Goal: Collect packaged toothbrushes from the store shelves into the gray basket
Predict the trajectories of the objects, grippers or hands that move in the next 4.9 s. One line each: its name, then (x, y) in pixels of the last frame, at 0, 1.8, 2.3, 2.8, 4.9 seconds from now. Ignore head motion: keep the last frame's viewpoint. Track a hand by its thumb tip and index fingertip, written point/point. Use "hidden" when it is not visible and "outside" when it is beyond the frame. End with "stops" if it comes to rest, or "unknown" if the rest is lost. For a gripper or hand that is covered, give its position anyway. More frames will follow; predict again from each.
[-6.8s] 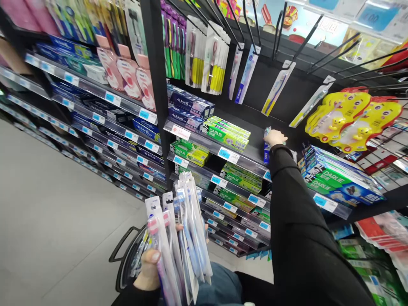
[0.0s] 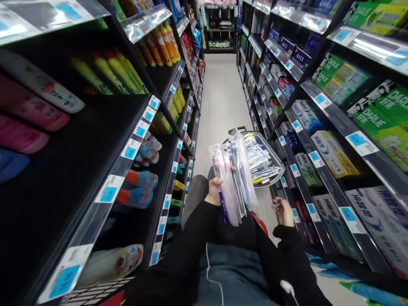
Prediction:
bundle of packaged toothbrushes: (233, 180) (240, 187) (241, 178) (245, 178) (245, 188)
left hand: (223, 181)/(234, 166) (234, 185)/(238, 182) (239, 184)/(245, 180) (223, 177)/(240, 184) (232, 174)/(241, 183)

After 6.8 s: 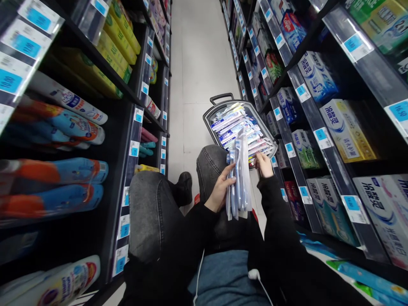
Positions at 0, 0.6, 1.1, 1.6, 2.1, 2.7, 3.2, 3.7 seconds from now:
bundle of packaged toothbrushes: (238, 177) (238, 179) (233, 183) (225, 176) (224, 172) (225, 174) (225, 171) (227, 174)
blue and white toothbrush pack: hidden (259, 165) (270, 163) (236, 138) (248, 130) hidden hidden hidden
blue and white toothbrush pack: hidden hidden hidden hidden hidden (237, 136) (239, 161) (234, 138)
left hand: (236, 179)/(236, 165) (247, 187)/(238, 165) (235, 185)/(233, 175) (227, 180)/(230, 170) (225, 178)/(231, 168) (228, 177)/(229, 171) (236, 176)/(228, 165) (230, 176)/(227, 167)
right hand: (255, 150)/(252, 158) (250, 189)/(255, 176) (266, 173)/(265, 171) (236, 143)/(238, 138) (251, 137)/(253, 134) (241, 143)/(240, 144) (242, 178)/(245, 169) (236, 146)/(236, 139)

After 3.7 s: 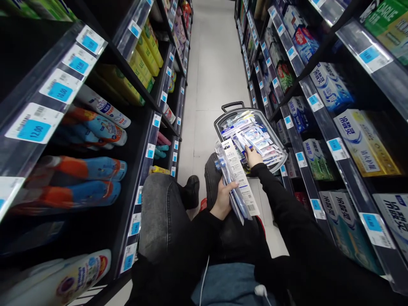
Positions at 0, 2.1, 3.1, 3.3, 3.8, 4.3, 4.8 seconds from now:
blue and white toothbrush pack: hidden hidden hidden hidden (240, 172) (251, 168) (264, 138)
right hand: (246, 152)/(245, 146) (273, 168)/(279, 162) (245, 182)/(244, 174) (245, 190)/(244, 180) (241, 190)/(246, 175) (259, 184)/(257, 176) (266, 143)/(265, 141)

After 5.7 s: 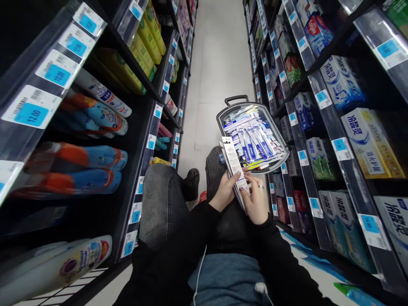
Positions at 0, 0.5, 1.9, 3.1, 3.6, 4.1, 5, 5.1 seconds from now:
bundle of packaged toothbrushes: (236, 173) (232, 179) (238, 176) (187, 179) (217, 181) (182, 255) (224, 132) (224, 127)
blue and white toothbrush pack: (237, 170) (272, 158) (270, 138) (270, 138) (270, 138) (270, 138) (274, 130) (280, 125)
red stool: (203, 197) (203, 197) (203, 197) hidden hidden hidden (264, 192) (264, 192)
left hand: (242, 172)/(243, 167) (238, 171)/(239, 166) (238, 167)/(237, 169) (206, 168)/(189, 156) (232, 180)/(212, 161) (210, 269)/(191, 211) (241, 139)/(231, 138) (240, 136)/(222, 125)
right hand: (243, 187)/(245, 176) (272, 174)/(276, 178) (264, 157)/(261, 155) unknown

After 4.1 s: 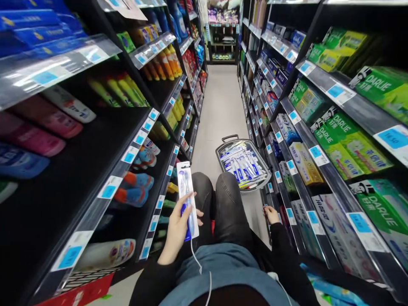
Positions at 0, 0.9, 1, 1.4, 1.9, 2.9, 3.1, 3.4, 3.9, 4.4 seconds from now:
bundle of packaged toothbrushes: (187, 201) (210, 159) (211, 157) (221, 151) (212, 163) (207, 169) (206, 169) (206, 170) (216, 167) (210, 183)
blue and white toothbrush pack: (254, 163) (255, 157) (257, 153) (229, 157) (213, 164) (209, 168) (207, 168) (208, 169) (217, 166) (211, 183)
blue and white toothbrush pack: hidden hidden hidden hidden hidden (244, 162) (244, 162) (246, 160) (238, 166) (220, 180)
left hand: (196, 201)/(192, 190) (217, 162)/(215, 162) (217, 161)/(211, 156) (227, 157)/(225, 157) (220, 168)/(214, 162) (215, 168)/(209, 167) (213, 168)/(210, 167) (213, 169)/(211, 168) (225, 170)/(211, 162) (219, 189)/(221, 181)
right hand: (263, 198)/(261, 203) (255, 163)/(258, 163) (257, 161)/(258, 162) (231, 167)/(230, 171) (241, 169)/(239, 173) (246, 171)/(249, 168) (249, 168)/(250, 166) (249, 169)/(251, 167) unknown

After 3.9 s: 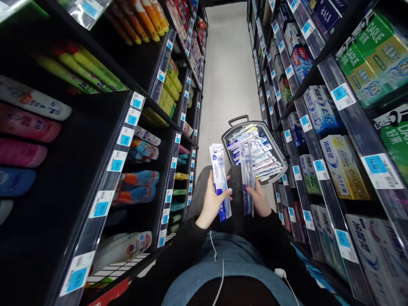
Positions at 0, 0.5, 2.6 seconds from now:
bundle of packaged toothbrushes: (220, 181) (213, 211) (216, 130)
blue and white toothbrush pack: (221, 183) (205, 235) hidden
blue and white toothbrush pack: (248, 169) (225, 207) hidden
left hand: (232, 189)/(214, 171) (224, 224)/(227, 206) (221, 129)/(223, 131)

